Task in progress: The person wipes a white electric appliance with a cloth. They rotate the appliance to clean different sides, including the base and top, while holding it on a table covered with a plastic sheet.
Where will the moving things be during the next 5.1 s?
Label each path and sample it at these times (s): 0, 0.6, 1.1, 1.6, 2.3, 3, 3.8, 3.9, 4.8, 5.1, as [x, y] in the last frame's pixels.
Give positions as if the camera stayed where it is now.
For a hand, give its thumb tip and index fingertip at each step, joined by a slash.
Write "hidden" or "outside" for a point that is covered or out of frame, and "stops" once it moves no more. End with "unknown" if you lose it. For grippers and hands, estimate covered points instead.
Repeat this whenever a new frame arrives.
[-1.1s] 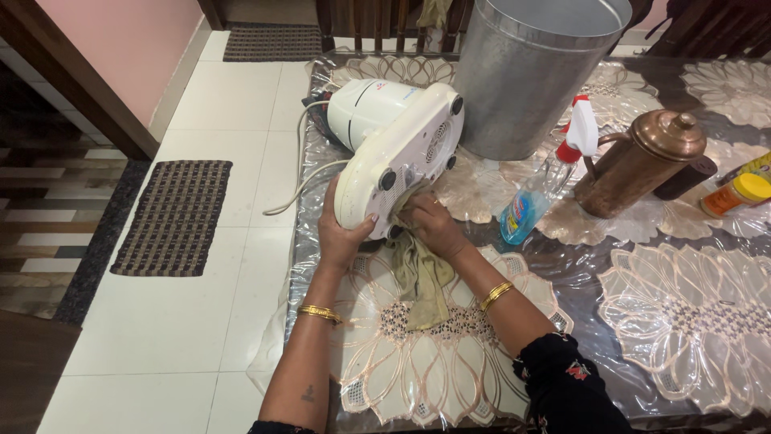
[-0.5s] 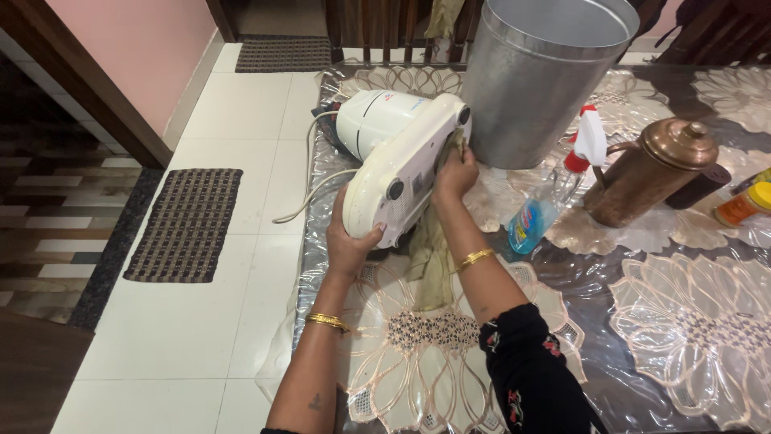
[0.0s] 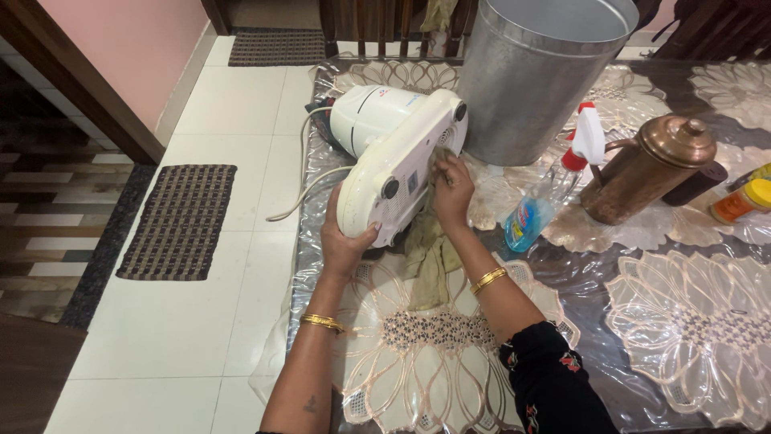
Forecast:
olive green cloth: [428, 244] [438, 231] [439, 222] [433, 226] [432, 228] [430, 230] [435, 224] [435, 223] [438, 234] [438, 217]
right hand: [439, 173]/[438, 160] [447, 159]/[450, 145] [454, 141]/[456, 128] [446, 165]/[446, 164] [445, 164]/[446, 154] [440, 149]/[449, 133] [452, 151]/[453, 130] [452, 152]/[454, 130] [451, 207]/[434, 185] [455, 164]/[458, 137]

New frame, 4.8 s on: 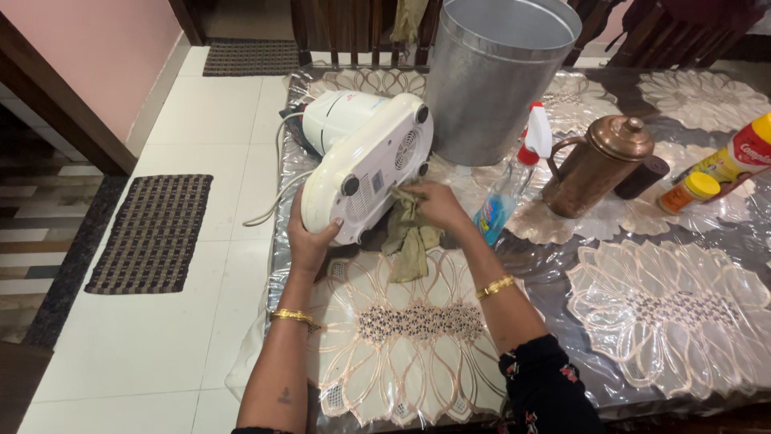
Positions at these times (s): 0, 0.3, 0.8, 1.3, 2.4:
olive green cloth: [408, 233] [407, 215] [406, 218] [407, 222] [401, 226]
right hand: [419, 206]/[402, 185] [420, 164]/[421, 139] [421, 157]/[421, 134] [425, 160]/[429, 139] [399, 165]/[405, 142]

